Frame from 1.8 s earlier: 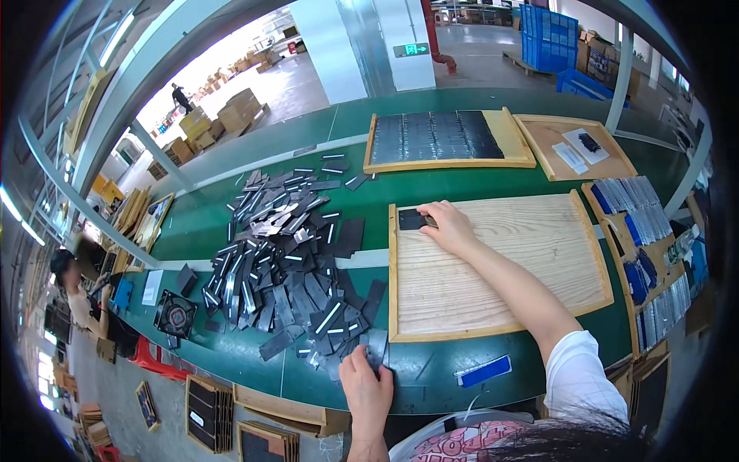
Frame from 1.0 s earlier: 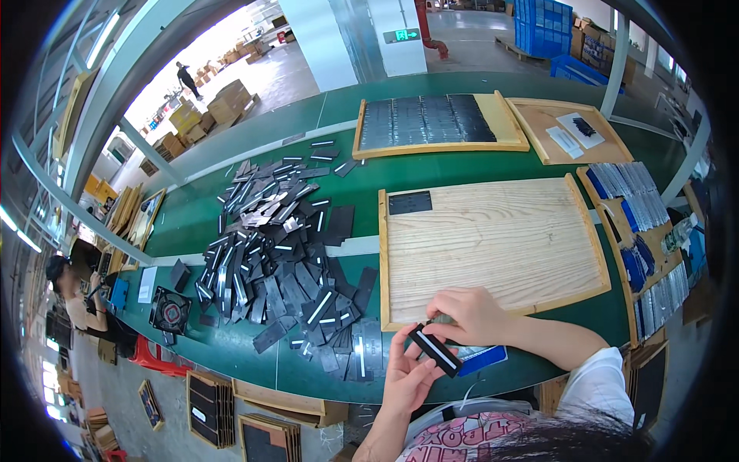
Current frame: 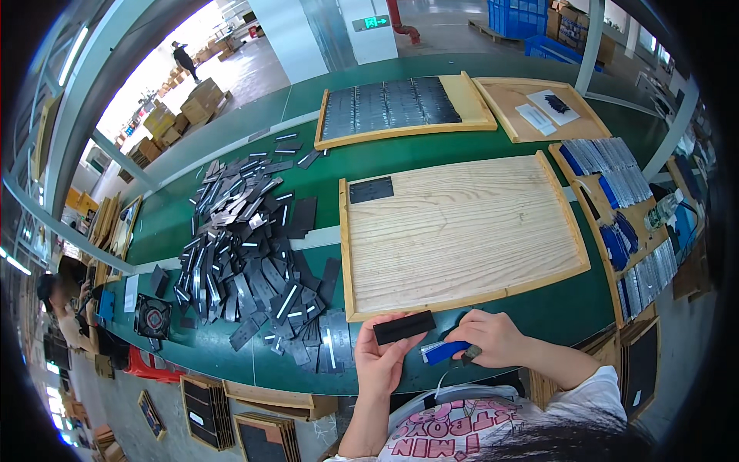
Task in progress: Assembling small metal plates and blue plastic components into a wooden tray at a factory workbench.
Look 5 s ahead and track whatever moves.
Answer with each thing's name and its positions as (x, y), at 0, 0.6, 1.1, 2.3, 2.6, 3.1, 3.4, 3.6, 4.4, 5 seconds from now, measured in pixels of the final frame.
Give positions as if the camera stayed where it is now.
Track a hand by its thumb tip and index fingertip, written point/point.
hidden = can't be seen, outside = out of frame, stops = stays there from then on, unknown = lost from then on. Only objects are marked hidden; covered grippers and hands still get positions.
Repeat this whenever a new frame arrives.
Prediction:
black rectangular plate: (404, 327) (427, 325) (432, 329) (437, 329) (436, 329) (432, 325) (430, 325) (430, 324) (443, 326) (438, 324)
blue ribbed strip: (447, 350) (448, 342) (443, 331) (439, 333) (439, 333) (432, 329) (429, 328) (429, 327) (443, 328) (439, 326)
small olive-green hand tool: (472, 352) (483, 337) (478, 332) (473, 335) (471, 336) (473, 310) (472, 315) (473, 314) (486, 299) (497, 296)
left hand: (408, 343)/(392, 318) (429, 344)/(414, 319) (434, 345)/(421, 320) (437, 347)/(425, 322) (436, 347)/(424, 322) (429, 341)/(411, 318) (427, 336)/(407, 318) (427, 334)/(406, 317) (423, 337)/(415, 322) (404, 334)/(406, 327)
right hand: (457, 358)/(452, 341) (454, 353)/(454, 329) (449, 345)/(450, 318) (444, 345)/(447, 318) (445, 343)/(447, 319) (455, 331)/(454, 298) (450, 332)/(448, 301) (452, 329)/(450, 298) (456, 315)/(459, 285) (466, 308)/(468, 288)

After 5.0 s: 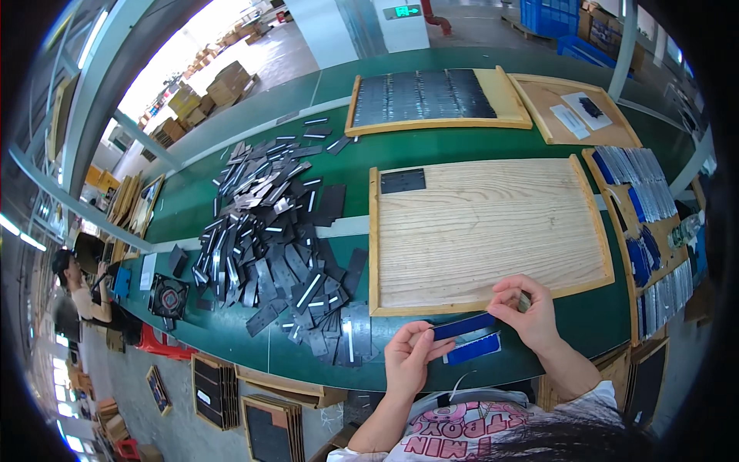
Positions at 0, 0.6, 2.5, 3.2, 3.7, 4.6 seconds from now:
black rectangular plate: (463, 327) (434, 237) (405, 189) stops
black rectangular plate: hidden (359, 324) (428, 327) (446, 327) (422, 325) (454, 335)
blue ribbed strip: (473, 349) (473, 349) (468, 351) (473, 351) (468, 353) (464, 337)
small olive-green hand tool: (523, 303) hidden (492, 356) (508, 350) (493, 356) (497, 342)
left hand: (427, 334)/(429, 326) (378, 335)/(355, 317) (429, 341)/(413, 319) (444, 343)/(428, 323) (427, 340)/(410, 321) (454, 349)/(440, 323)
right hand: (491, 312)/(495, 291) (437, 253)/(427, 227) (476, 360)/(476, 344) (478, 364)/(480, 342) (478, 359)/(474, 343) (471, 348)/(474, 325)

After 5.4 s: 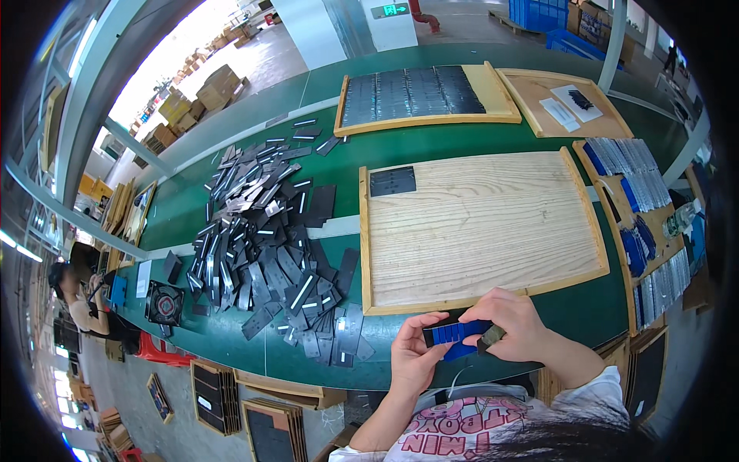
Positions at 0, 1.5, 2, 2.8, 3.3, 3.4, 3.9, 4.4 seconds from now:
black rectangular plate: (450, 330) (456, 331) (453, 325) (456, 321) (459, 322) (459, 322) (461, 302) (390, 193)
blue ribbed strip: (460, 331) (456, 333) (451, 328) (455, 324) (457, 324) (458, 324) (463, 302) hidden
small olive-green hand tool: (491, 337) (489, 337) (500, 311) (486, 311) (510, 296) (514, 297) (489, 296) hidden
left hand: (451, 345)/(436, 320) (455, 348)/(440, 323) (448, 339)/(427, 317) (444, 333)/(439, 319) (424, 332)/(418, 320) (419, 332)/(413, 323) (414, 336)/(404, 316) (357, 334)/(349, 319)
right hand: (469, 339)/(468, 318) (464, 342)/(466, 318) (475, 329)/(477, 295) (461, 329)/(468, 286) (483, 306)/(484, 284) (487, 304)/(488, 282) (460, 319)/(451, 290) (400, 204)/(396, 180)

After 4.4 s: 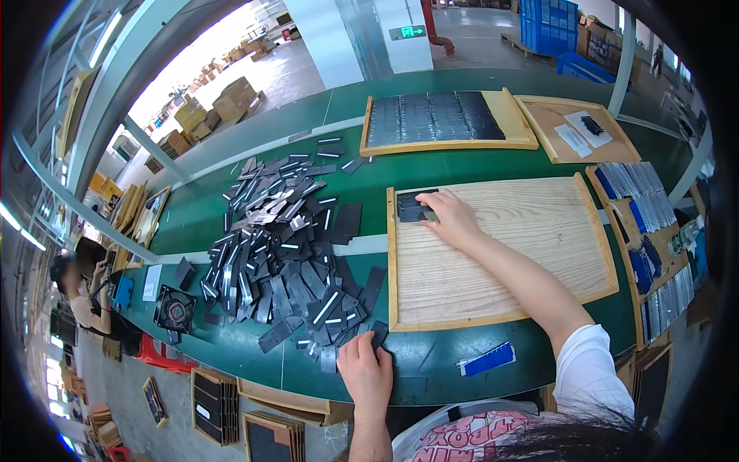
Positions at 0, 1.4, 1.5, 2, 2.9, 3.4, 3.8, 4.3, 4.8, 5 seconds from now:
black rectangular plate: (376, 337) (481, 361) (477, 357) (437, 340) (465, 340) (471, 343) (476, 345) stops
small olive-green hand tool: hidden (494, 336) (501, 347) (507, 365) (523, 349) (514, 347) stops
left hand: (379, 350)/(372, 335) (470, 373)/(465, 339) (467, 368)/(459, 335) (437, 352)/(422, 327) (465, 359)/(451, 335) (470, 362)/(458, 336) stops
right hand: (424, 225)/(421, 201) (476, 353)/(487, 333) (480, 370)/(491, 349) (492, 370)/(491, 353) (495, 364)/(500, 340) (488, 356)/(494, 333) (488, 355)/(493, 333) (483, 358)/(488, 333) stops

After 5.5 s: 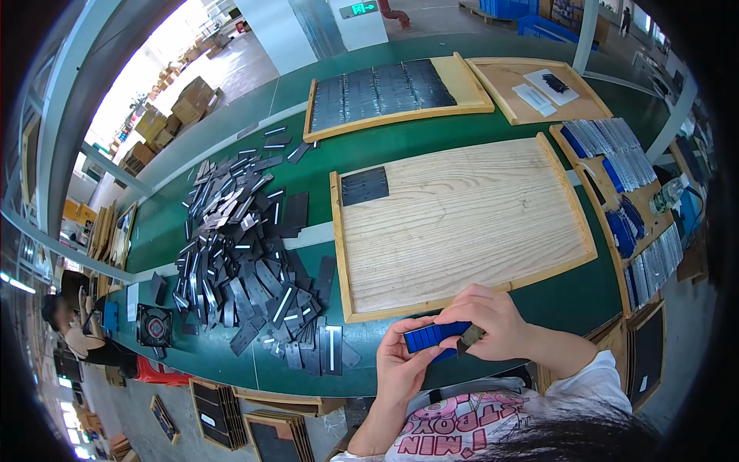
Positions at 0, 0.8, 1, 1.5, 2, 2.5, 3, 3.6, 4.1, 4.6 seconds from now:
black rectangular plate: (435, 334) (432, 330) (432, 328) (430, 327) (425, 324) (441, 320) (444, 325) (440, 334) (379, 233) (356, 200)
blue ribbed strip: (438, 335) (430, 331) (429, 331) (429, 329) (425, 327) (442, 322) (442, 327) (447, 330) hidden hidden
small olive-green hand tool: (470, 337) (486, 320) (486, 319) (486, 319) (475, 310) (475, 304) (495, 283) (502, 300) hidden hidden
left hand: (438, 350)/(419, 325) (429, 345)/(412, 321) (429, 346)/(412, 322) (428, 345)/(410, 321) (425, 334)/(398, 314) (424, 332)/(414, 313) (420, 336)/(412, 317) (407, 335)/(412, 329) (344, 353)/(327, 342) (334, 352)/(329, 344)
right hand: (446, 343)/(444, 319) (456, 333)/(456, 309) (456, 332)/(457, 308) (455, 334)/(458, 304) (452, 327)/(451, 296) (446, 329)/(448, 286) (462, 306)/(464, 275) (474, 329)/(465, 289) (396, 243)/(386, 219) (370, 206)/(365, 187)

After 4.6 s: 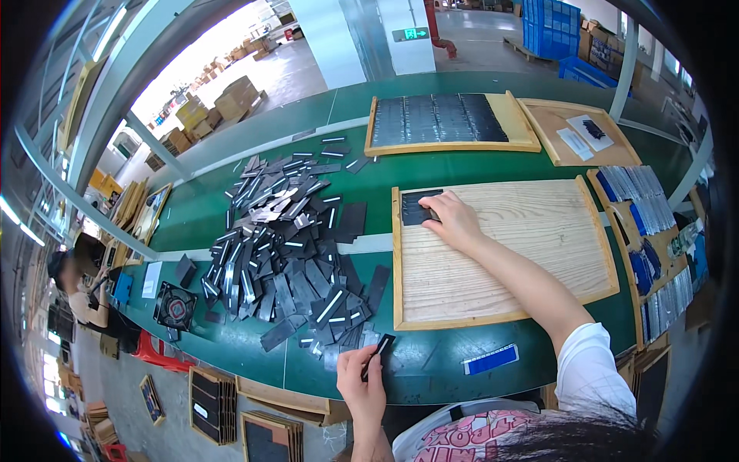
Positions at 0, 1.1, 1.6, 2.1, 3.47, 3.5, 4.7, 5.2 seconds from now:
black rectangular plate: (378, 356) (475, 350) (445, 339) (446, 338) (482, 345) (482, 345) (482, 338) (475, 339)
blue ribbed strip: (491, 360) hidden (485, 363) (486, 364) (481, 348) (481, 348) (478, 341) (471, 342)
small olive-green hand tool: hidden (505, 352) (510, 364) (510, 366) (515, 348) (515, 347) (528, 328) (518, 330)
left hand: (377, 358)/(374, 349) (468, 365)/(457, 333) (439, 352)/(420, 325) (441, 351)/(423, 327) (477, 360)/(463, 336) (478, 361)/(463, 337) (474, 357)/(454, 334) (467, 349)/(443, 333)
right hand: (426, 225)/(424, 206) (484, 376)/(494, 355) (494, 372)/(494, 354) (495, 371)/(494, 355) (489, 358)/(494, 332) (489, 358)/(494, 332) (500, 344)/(506, 315) (494, 345)/(497, 315)

